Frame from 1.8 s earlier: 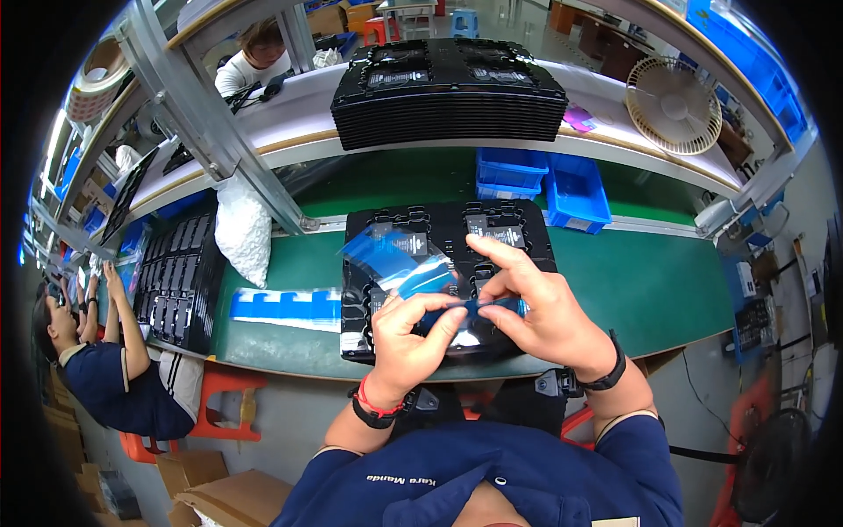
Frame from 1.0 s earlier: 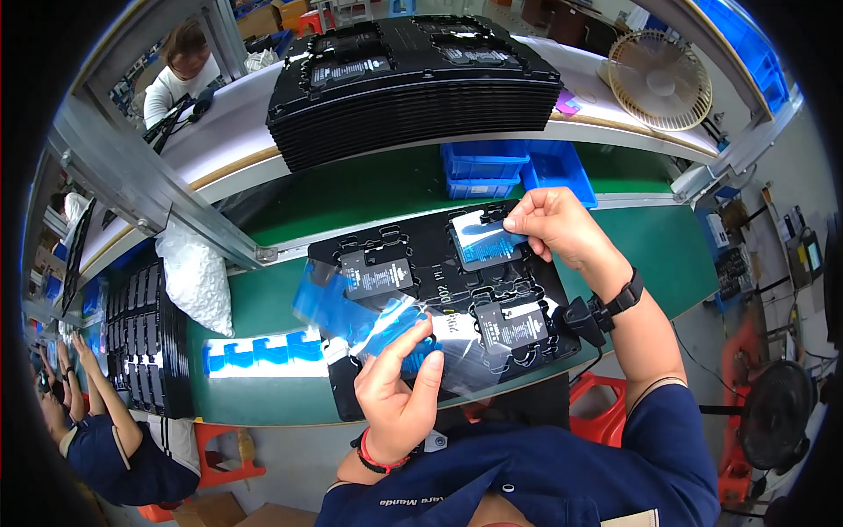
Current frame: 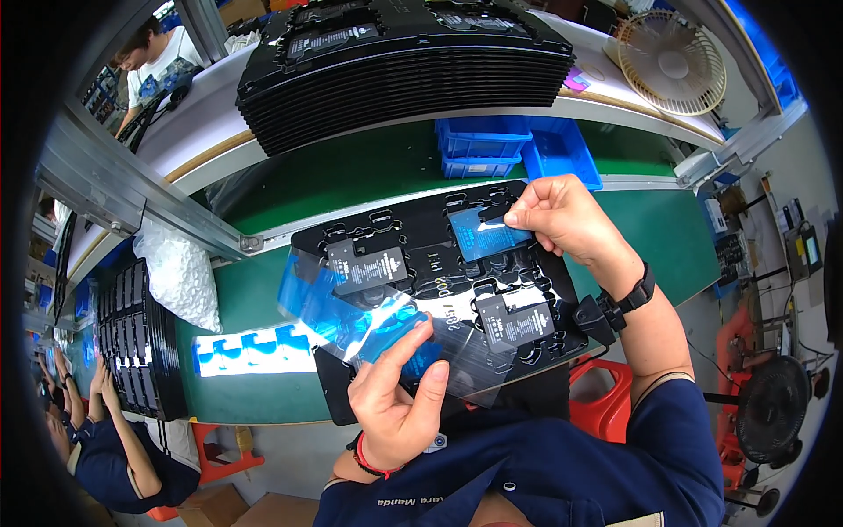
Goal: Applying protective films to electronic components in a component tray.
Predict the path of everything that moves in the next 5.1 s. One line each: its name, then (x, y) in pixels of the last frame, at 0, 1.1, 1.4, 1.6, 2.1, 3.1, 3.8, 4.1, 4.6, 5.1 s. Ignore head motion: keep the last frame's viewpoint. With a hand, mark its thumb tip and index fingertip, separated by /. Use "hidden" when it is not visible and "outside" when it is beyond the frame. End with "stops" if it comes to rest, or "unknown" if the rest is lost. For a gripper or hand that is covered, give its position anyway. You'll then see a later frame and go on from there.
clear backing sheet with blue films: (375, 329) (379, 327) (376, 322) (390, 309) (427, 333) (406, 316) (402, 303) (388, 234) (379, 300) (420, 309)
blue protective film: hidden hidden hidden hidden (455, 371) (485, 355) (447, 317) (437, 313) (420, 308) (468, 339)
small cream desk fan: (669, 65) (669, 65) (669, 65) (669, 65) (669, 65) (669, 65) (690, 77) (659, 55) (670, 62) (670, 62)
left hand: (443, 364)/(422, 329) (438, 358)/(421, 324) (417, 349)/(407, 312) (435, 356)/(382, 296) (463, 379)/(451, 359) (439, 363)/(427, 371) (417, 334)/(402, 355) (374, 338)/(368, 359) (397, 329)/(386, 356) (451, 355)/(445, 352)
right hand: (507, 218)/(516, 222) (508, 222)/(514, 195) (530, 257)/(536, 230) (471, 349)/(449, 299) (497, 369)/(495, 368) (511, 344)/(506, 326) (706, 118)/(707, 112) (671, 123)/(685, 114) (671, 283)/(671, 262) (505, 326)/(511, 318)

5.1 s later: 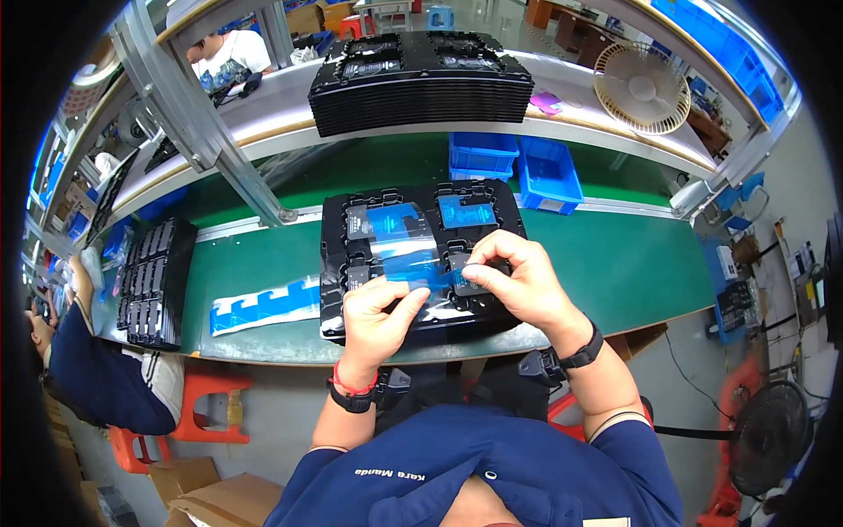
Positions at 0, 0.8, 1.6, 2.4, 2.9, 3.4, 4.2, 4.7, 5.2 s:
clear backing sheet with blue films: (403, 253) (363, 265) (359, 264) (359, 267) (370, 259) (377, 282) (355, 264) (322, 275) (322, 271)
blue protective film: (435, 277) (480, 275) (478, 275) (474, 277) (469, 269) stops
blue protective film: hidden hidden hidden hidden hidden (394, 291) (384, 274) (377, 219) (378, 223)
left hand: (423, 295)/(418, 292) (373, 288)/(377, 270) (372, 291)/(373, 273) (371, 292)/(372, 272) (376, 289)/(343, 237) (399, 304)/(393, 298) (361, 283)/(359, 278) (322, 287)/(315, 265) (322, 289)/(315, 267)
right hand: (467, 273)/(473, 269) (508, 269)/(516, 275) (506, 270)/(515, 277) (503, 278)/(510, 277) (431, 271)/(432, 234) (419, 288)/(414, 271) (398, 259)/(408, 254) (394, 207)/(404, 210) (395, 212)/(406, 214)

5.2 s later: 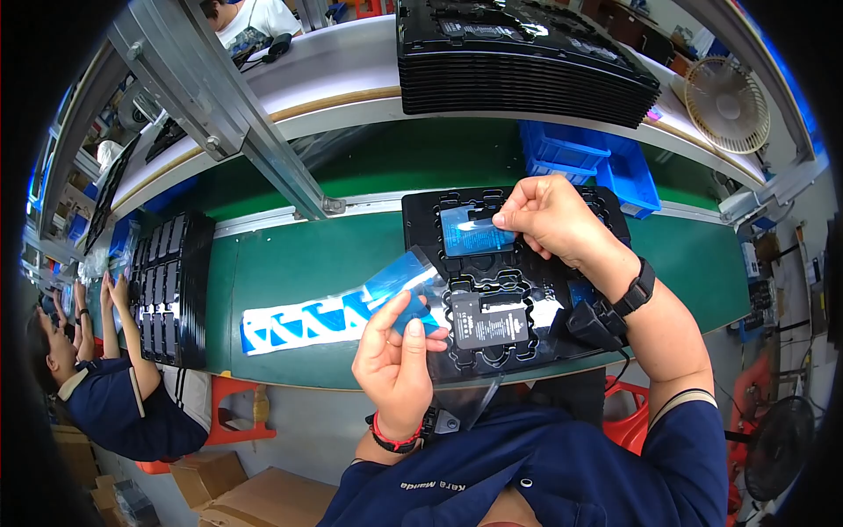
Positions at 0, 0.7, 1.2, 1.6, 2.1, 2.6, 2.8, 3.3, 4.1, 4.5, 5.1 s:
clear backing sheet with blue films: (414, 298) (416, 299) (416, 296) (413, 298) (452, 310) (443, 304) (435, 308) (441, 318) (447, 321) stops
left hand: (416, 323)/(402, 293) (419, 325)/(404, 294) (418, 328)/(401, 295) (419, 322)/(400, 290) (455, 344)/(397, 295) (444, 331)/(396, 288) (436, 337)/(391, 297) (441, 351)/(399, 316) (455, 357)/(413, 325) (453, 362)/(419, 328) (454, 362)/(420, 328)
right hand: (496, 219)/(508, 223) (496, 221)/(507, 224) (494, 222)/(506, 224) (497, 226)/(503, 201) (478, 368)/(488, 351) (503, 223)/(502, 215) (498, 218)/(500, 213) (501, 234)/(501, 226) (496, 225)/(502, 226) stops

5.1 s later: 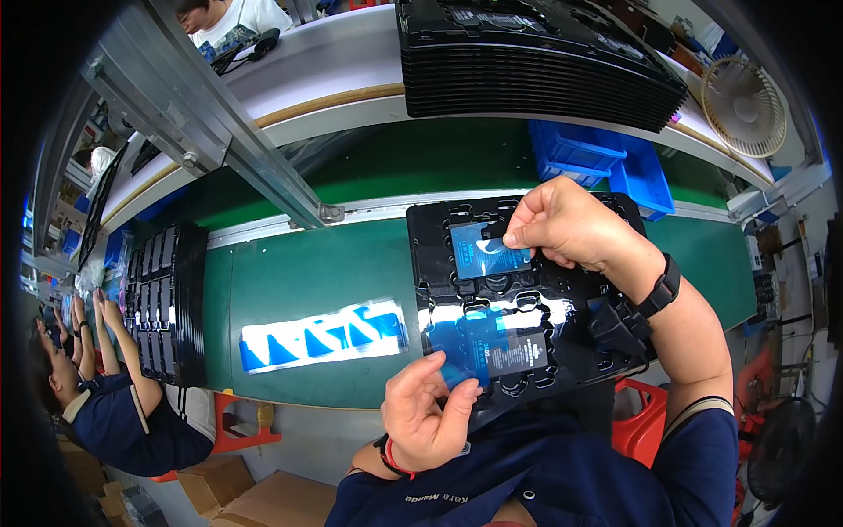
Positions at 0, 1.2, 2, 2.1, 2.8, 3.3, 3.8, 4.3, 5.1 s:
clear backing sheet with blue films: (464, 350) (462, 345) (436, 342) (402, 376) (466, 427) hidden hidden hidden hidden
blue protective film: (464, 344) (467, 351) (561, 324) (576, 303) (488, 393) (503, 344) stops
left hand: (467, 388)/(431, 357) (469, 376)/(423, 331) (401, 373)/(372, 330) (369, 384)/(361, 338) (440, 399)/(459, 382) (425, 386)/(427, 353) (446, 373)/(445, 339) (451, 381)/(468, 352) (447, 381)/(467, 355)
right hand: (508, 240)/(516, 243) (489, 400)/(500, 390) (602, 324)/(594, 309) (610, 325)/(609, 301) (518, 377)/(521, 372) (537, 333)/(552, 339) (535, 341)/(552, 346) (535, 338)/(551, 347) (534, 348)/(543, 313)

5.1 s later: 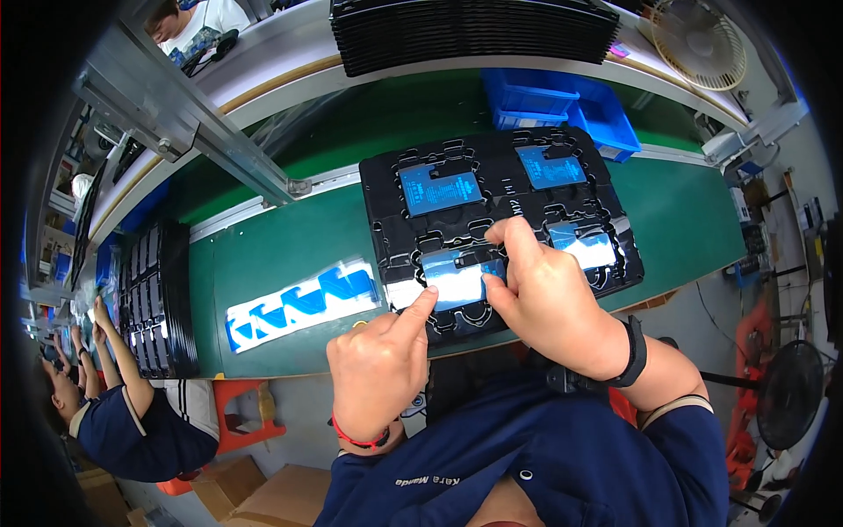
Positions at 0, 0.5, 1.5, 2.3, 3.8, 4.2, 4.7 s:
black plastic component tray: (503, 224) (503, 224) (503, 224) (503, 224) (540, 212) (635, 221) (706, 252)
blue protective film: (460, 279) (710, 245) stops
brown cardboard box: hidden hidden (625, 287) (599, 317) hidden (634, 322) (634, 322)
left hand: (415, 325)/(431, 294) (524, 475)/(534, 371) (370, 327)/(293, 277) (332, 307)/(281, 262) (459, 294)/(401, 215) (471, 293)/(444, 225) (354, 294)/(293, 290)
right hand: (499, 281)/(501, 242) (501, 384)/(492, 345) (611, 281)/(610, 278) (560, 307)/(558, 306) (634, 234)/(621, 204) (724, 272)/(717, 237) (708, 317)/(727, 302)

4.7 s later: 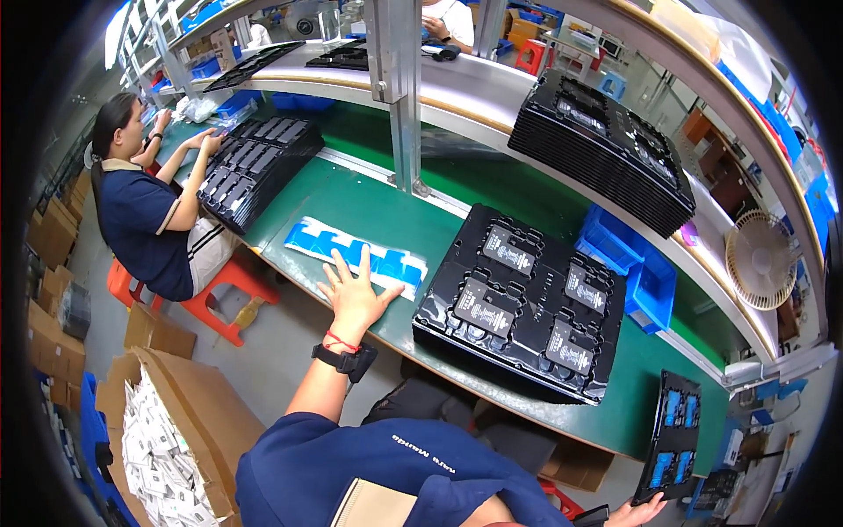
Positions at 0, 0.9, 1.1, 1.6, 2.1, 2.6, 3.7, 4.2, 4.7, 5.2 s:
black plastic component tray: (672, 439) (664, 407) stops
stack of blue film sheets: (356, 256) (371, 222) (371, 220) (370, 206) stops
clear backing sheet with blue films: (356, 256) (370, 221) (371, 216) (378, 192) (533, 228) (513, 211) (499, 182) (487, 181) stops
blue protective film: hidden hidden hidden hidden hidden (506, 233) (532, 229) (588, 291) (583, 296) (582, 295)
left hand: (398, 285)/(361, 247) (397, 249)/(378, 219) (396, 248)/(379, 224) (379, 196)/(379, 190) (521, 248)/(530, 228) (512, 194)/(536, 181) (507, 213)/(505, 211) (483, 197)/(495, 168) stops
right hand: (641, 497)/(666, 494) (660, 450)/(677, 462) (670, 422)/(694, 422) (675, 381)/(698, 354) (555, 241)/(565, 221) (527, 253)/(532, 242) (557, 232)/(562, 236) (608, 293)/(613, 301) (603, 300)/(606, 304) (601, 301)/(605, 305)

